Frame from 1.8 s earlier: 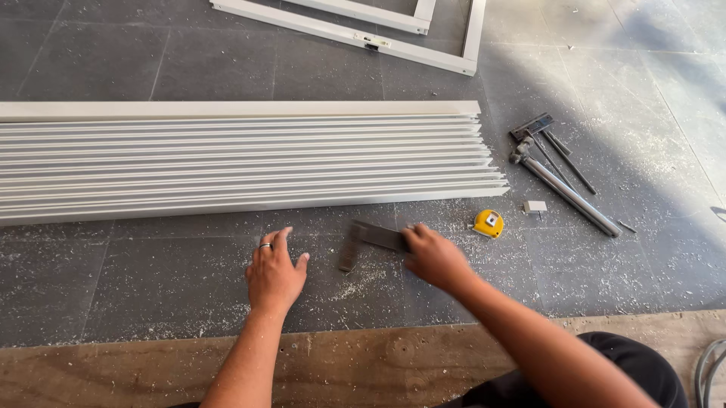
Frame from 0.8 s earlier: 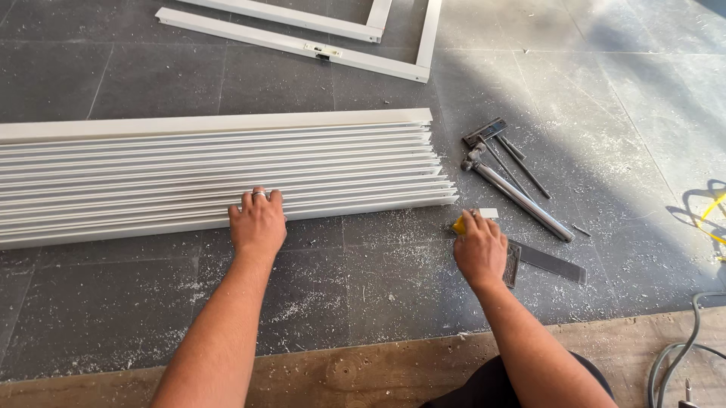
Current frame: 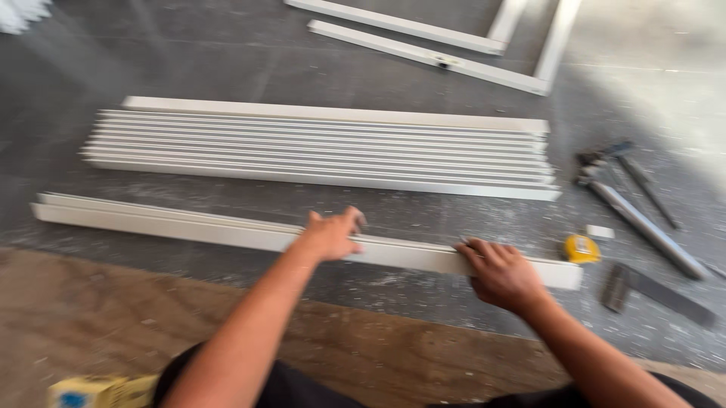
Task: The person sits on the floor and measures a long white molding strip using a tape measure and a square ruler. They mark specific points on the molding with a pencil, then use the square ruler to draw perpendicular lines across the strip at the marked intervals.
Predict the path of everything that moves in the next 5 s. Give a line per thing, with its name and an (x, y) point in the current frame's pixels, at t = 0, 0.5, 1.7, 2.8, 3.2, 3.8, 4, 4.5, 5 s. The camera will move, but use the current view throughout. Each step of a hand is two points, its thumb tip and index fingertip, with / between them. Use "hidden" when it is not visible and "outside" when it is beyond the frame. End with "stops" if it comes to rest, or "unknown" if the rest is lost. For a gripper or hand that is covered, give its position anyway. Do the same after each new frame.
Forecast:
black metal square ruler: (649, 291) (649, 291) (649, 291) (649, 291) (654, 275) (541, 213) (454, 216) (434, 216) (434, 216)
long white molding strip: (289, 240) (287, 259) (247, 260) (312, 275) stops
long white molding strip: (289, 230) (289, 250) (247, 251) (316, 250) stops
left hand: (363, 250)/(359, 224) (348, 288)/(360, 262) (344, 275)/(356, 259) (381, 290)/(374, 237) (368, 287)/(387, 248) (390, 296)/(395, 251) (394, 290)/(392, 245) (397, 272)/(392, 237) (392, 266)/(397, 245)
right hand: (473, 276)/(459, 242) (470, 317)/(452, 275) (474, 256)/(472, 243) (491, 260)/(492, 248) (612, 274)/(641, 284) (525, 246)/(532, 232) (468, 258)/(474, 235) (576, 291)/(582, 285) (576, 295)/(572, 281)

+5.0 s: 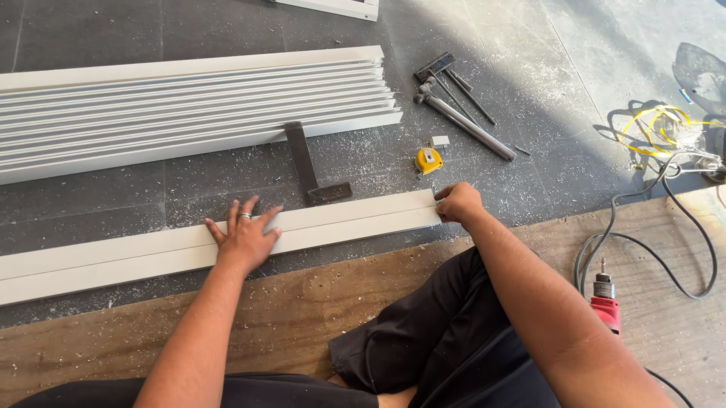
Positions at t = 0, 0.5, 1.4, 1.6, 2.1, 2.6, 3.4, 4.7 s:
left hand: (278, 231)/(278, 210) (294, 258)/(277, 207) stops

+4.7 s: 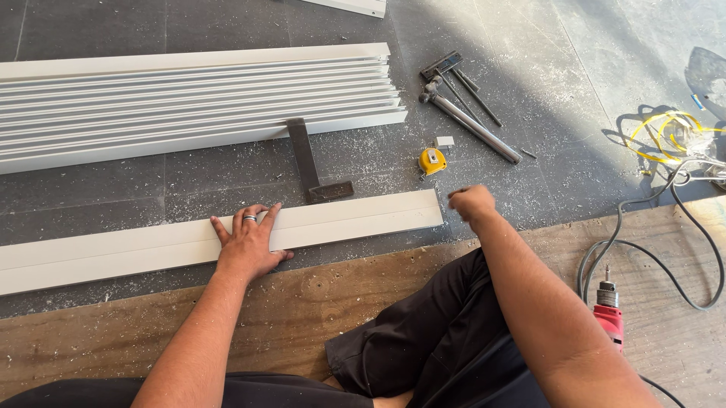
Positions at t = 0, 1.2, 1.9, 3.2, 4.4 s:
yellow tape measure: (432, 161) (432, 161) (432, 161) (307, 220) (321, 254)
long white molding strip: (187, 255) (282, 245) (245, 250) (255, 235) (255, 235)
long white molding strip: (185, 232) (282, 225) (245, 229) (254, 215) (254, 215)
left hand: (293, 259)/(277, 206) (242, 275)/(229, 221) (241, 271)/(225, 216) (278, 242)/(282, 236) (240, 255)/(242, 247)
right hand: (451, 204)/(449, 197) (441, 229)/(423, 192) (416, 200)/(425, 182) (304, 210)/(297, 201) (306, 286)/(298, 261)

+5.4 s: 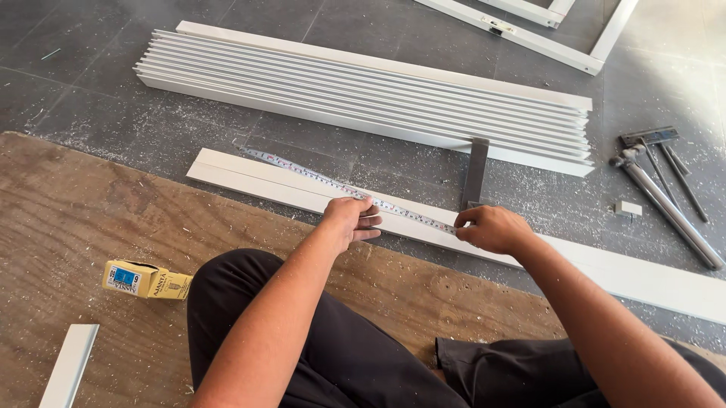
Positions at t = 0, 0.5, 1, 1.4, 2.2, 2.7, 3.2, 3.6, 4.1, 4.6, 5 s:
yellow tape measure: (465, 232) (564, 252) (531, 252) (531, 255) (525, 250) (525, 253) (526, 253) (525, 255) (571, 257) (717, 285) outside
left hand: (370, 202)/(374, 208) (298, 198)/(305, 199) (308, 199)/(312, 205) (311, 204)/(310, 210) (315, 203)/(281, 199) (359, 207)/(323, 189) (362, 211)/(324, 188) (363, 212)/(324, 188) (367, 213)/(326, 189) (352, 218)/(310, 196) (331, 216)/(318, 223)
right hand: (460, 235)/(459, 228) (555, 252)/(552, 247) (524, 251)/(524, 247) (522, 252)/(522, 250) (517, 248)/(516, 245) (519, 250)/(517, 247) (518, 250)/(518, 248) (518, 253)/(518, 251) (560, 258)/(565, 252) (686, 284)/(710, 277) outside

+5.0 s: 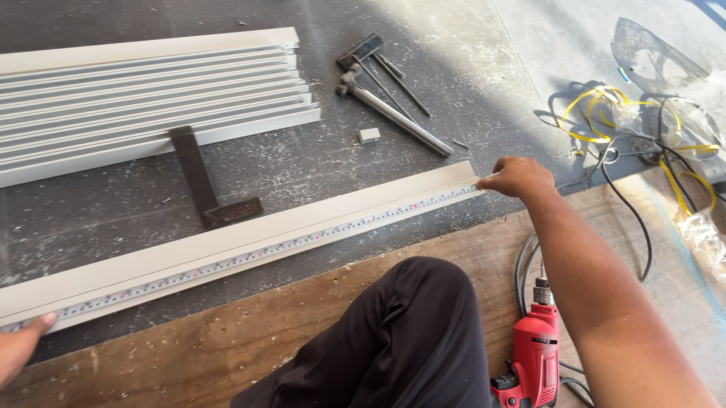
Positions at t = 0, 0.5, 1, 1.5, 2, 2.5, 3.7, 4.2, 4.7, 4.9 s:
yellow tape measure: (490, 181) (498, 176) (501, 172) stops
right hand: (478, 190)/(496, 176) (488, 183)/(508, 168) (489, 171)/(510, 166) (490, 169)/(515, 164) (488, 168)/(515, 164) (488, 167)/(515, 165) (489, 176)/(518, 167) stops

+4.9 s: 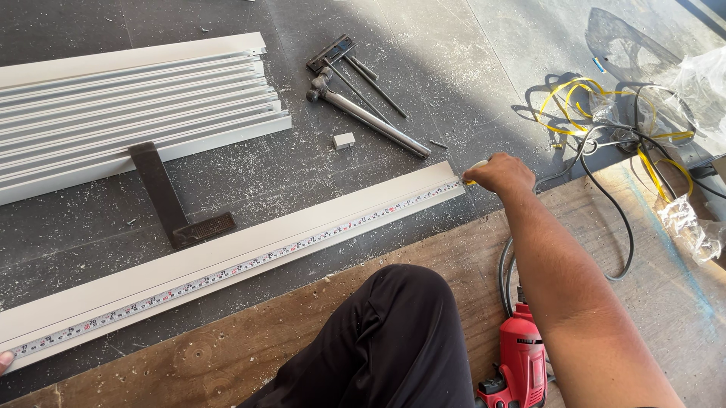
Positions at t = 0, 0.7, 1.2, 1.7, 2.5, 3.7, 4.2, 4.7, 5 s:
yellow tape measure: (475, 172) (472, 179) (480, 190) stops
short dark pencil: hidden hidden hidden (226, 256) (226, 253) (193, 261) (158, 282) (154, 286) (153, 285)
right hand: (464, 179)/(491, 169) (470, 167)/(503, 167) (371, 146)/(361, 154) (213, 248)/(207, 269) (219, 254)/(211, 255) (186, 267)/(181, 261) (151, 293)/(149, 285) stops

